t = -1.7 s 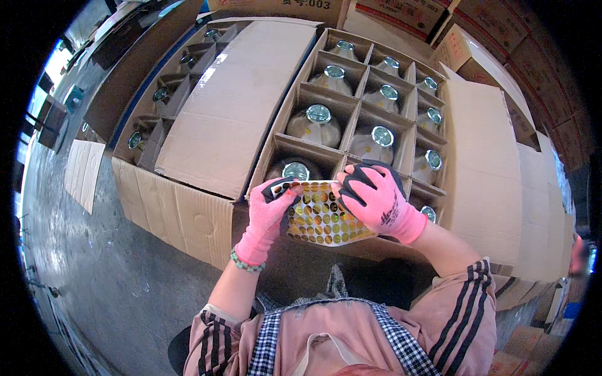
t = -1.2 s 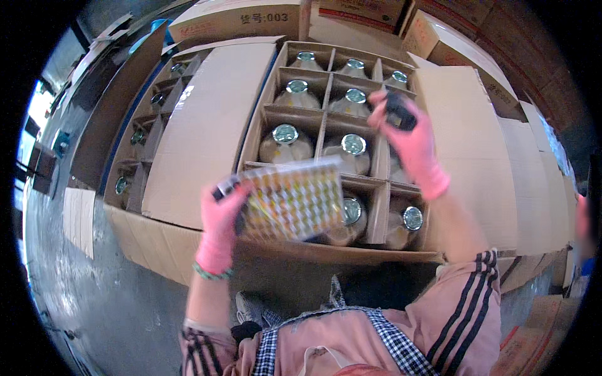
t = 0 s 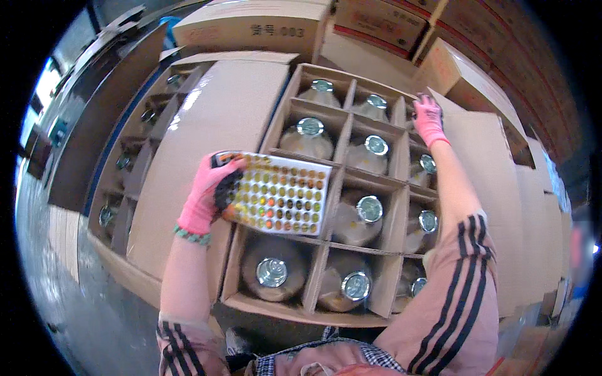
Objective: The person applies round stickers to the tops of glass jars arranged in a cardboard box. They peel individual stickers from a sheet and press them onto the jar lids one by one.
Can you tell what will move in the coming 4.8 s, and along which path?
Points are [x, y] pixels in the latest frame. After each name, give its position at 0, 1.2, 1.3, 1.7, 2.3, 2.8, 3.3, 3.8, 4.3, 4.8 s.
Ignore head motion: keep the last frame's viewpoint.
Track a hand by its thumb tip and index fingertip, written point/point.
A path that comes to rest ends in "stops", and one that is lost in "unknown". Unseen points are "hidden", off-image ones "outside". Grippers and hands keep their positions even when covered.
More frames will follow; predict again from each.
sheet of round gold stickers: [277, 195] [274, 192] [272, 191] [274, 191] [280, 186] [274, 187] [270, 188] [267, 187] [279, 183] [279, 185]
left hand: [239, 159]/[239, 156] [245, 157]/[249, 153] [241, 158]/[245, 154] [242, 157]/[244, 155] [250, 155]/[252, 153] [249, 151]/[253, 150] [248, 152]/[253, 149] [247, 154]/[250, 152] stops
right hand: [415, 112]/[413, 103] [286, 147]/[288, 139] [314, 108]/[319, 100] [369, 108]/[372, 102] [355, 88]/[359, 82] [269, 153]/[274, 140] [277, 158]/[272, 148] [270, 158]/[272, 145] [308, 76]/[311, 73] [303, 144]/[313, 145]

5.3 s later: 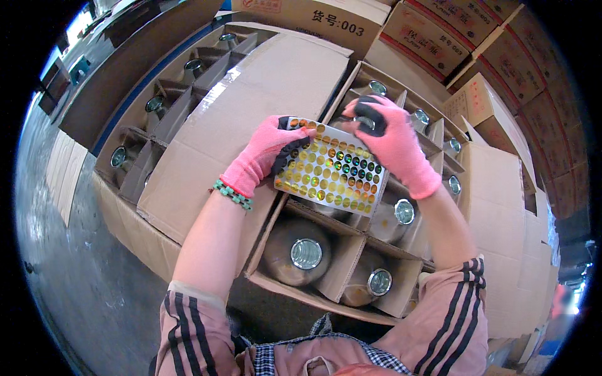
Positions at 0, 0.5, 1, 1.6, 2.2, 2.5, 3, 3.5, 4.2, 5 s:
sheet of round gold stickers: [331, 169] [324, 172] [328, 168] [320, 169] [333, 168] [334, 167] [331, 167] [338, 159] [157, 196] [309, 358]
cardboard box flap: [240, 124] [240, 124] [240, 124] [240, 124] [240, 124] [240, 124] [240, 124] [240, 124] [240, 124] [355, 169]
left hand: [310, 131]/[312, 131] [311, 129]/[315, 130] [309, 122]/[313, 127] [308, 120]/[313, 128] [310, 122]/[311, 129] [309, 122]/[310, 128] [308, 123]/[308, 129] [313, 120]/[314, 126] [110, 164]/[119, 163] [318, 318]/[314, 309]
right hand: [355, 126]/[354, 115] [333, 139]/[332, 125] [337, 130]/[337, 115] [332, 143]/[330, 127] [364, 86]/[366, 81] [374, 85]/[378, 81] [372, 89]/[367, 84] [423, 178]/[429, 167] [386, 290]/[385, 284] [469, 334]/[446, 326]

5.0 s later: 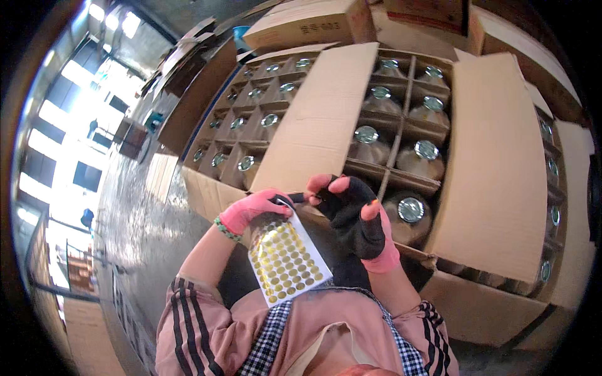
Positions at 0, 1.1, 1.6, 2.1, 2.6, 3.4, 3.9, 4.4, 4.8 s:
sheet of round gold stickers: [285, 257] [190, 153] [176, 164] [200, 183] [204, 180] [191, 181] [191, 189] [190, 182] [196, 188]
cardboard box flap: [318, 118] [283, 126] stops
round gold sticker: hidden hidden hidden hidden hidden hidden [197, 185] [191, 175] [199, 172]
left hand: [288, 215]/[291, 213] [171, 162]/[175, 156] [169, 165]/[176, 156] [177, 173]/[182, 169] [198, 169]/[205, 164] [190, 176]/[194, 176] [193, 185]/[197, 180] [192, 184]/[196, 176] [196, 184]/[200, 180]
right hand: [375, 206]/[333, 188] [261, 217]/[261, 194] [269, 210]/[269, 197] [251, 210]/[254, 194] [222, 185]/[218, 168] [195, 184]/[195, 177] [197, 191]/[197, 183] [193, 179]/[190, 173] [210, 173]/[209, 167]

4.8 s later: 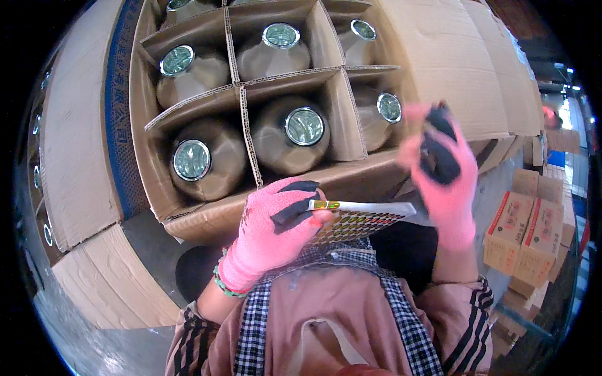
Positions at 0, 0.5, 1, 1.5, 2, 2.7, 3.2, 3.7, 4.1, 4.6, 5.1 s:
sheet of round gold stickers: [357, 221] [356, 231] [348, 218] [322, 223] [322, 224] [350, 261] [337, 252] [309, 217] [312, 230] [309, 229] [304, 235]
round gold sticker: [353, 180] [363, 151] [371, 127] stops
round gold sticker: hidden hidden hidden hidden [329, 220] [297, 160] [292, 153] stops
left hand: [325, 219]/[319, 203] [323, 225]/[317, 206] [310, 212]/[304, 199] [314, 229]/[312, 211] [319, 228]/[306, 217] [342, 262]/[339, 237] [324, 253]/[318, 226] [288, 222]/[288, 203] [291, 226]/[285, 214] [293, 226]/[285, 217] [291, 229]/[283, 220]
right hand: [405, 162]/[406, 150] [385, 130]/[381, 120] [404, 184]/[406, 153] [339, 223]/[341, 209] [340, 220]/[342, 208] [313, 161]/[309, 151] [323, 138]/[309, 119] [328, 210]/[329, 195] [327, 221]/[324, 206] [321, 228]/[321, 206] [313, 226]/[311, 215]

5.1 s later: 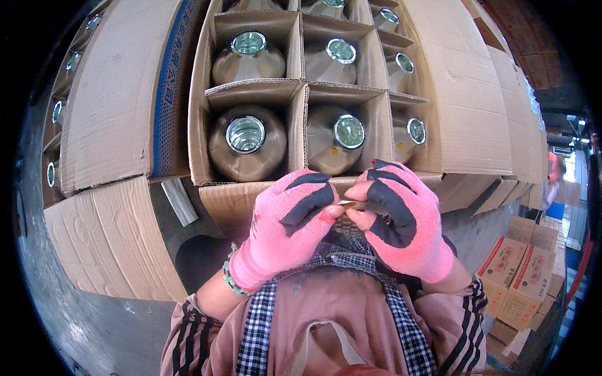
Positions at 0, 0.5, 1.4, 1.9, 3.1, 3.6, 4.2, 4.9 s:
sheet of round gold stickers: [348, 216] [350, 209] [360, 239] [368, 192] [363, 182] [362, 173] [367, 178] [366, 178]
left hand: [336, 209]/[331, 201] [336, 213]/[334, 187] [370, 217]/[355, 203] [319, 164]/[315, 146] [311, 204]/[302, 183] [326, 192]/[309, 162] [292, 179]/[296, 162] [292, 179]/[300, 162]
right hand: [355, 211]/[360, 197] [365, 199]/[369, 191] [236, 149]/[220, 131] [417, 179]/[426, 150] [415, 163]/[412, 149] [403, 165]/[405, 147] [408, 144]/[406, 136] [413, 150]/[418, 134]

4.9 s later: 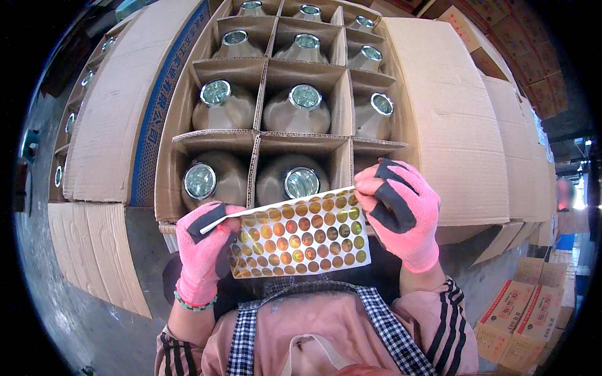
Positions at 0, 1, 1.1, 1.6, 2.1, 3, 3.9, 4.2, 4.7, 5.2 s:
round gold sticker: [358, 190] [373, 121] [368, 128] hidden hidden hidden hidden [353, 128] [353, 128] hidden
round gold sticker: hidden hidden hidden hidden hidden [346, 193] [281, 123] stops
left hand: [229, 228]/[239, 213] [230, 209]/[232, 194] [229, 209]/[232, 194] [228, 205]/[234, 194] [228, 211]/[231, 195] [232, 207]/[239, 196] [237, 209]/[240, 195] [231, 211]/[236, 194] [232, 213]/[237, 196] [246, 219]/[251, 206]
right hand: [364, 205]/[364, 186] [377, 120]/[378, 115] [371, 127]/[371, 122] [374, 106]/[377, 94] [351, 194]/[362, 182] [362, 186]/[361, 172] [341, 161]/[343, 137] [350, 193]/[356, 178] [347, 196]/[336, 181] [352, 164]/[348, 153]

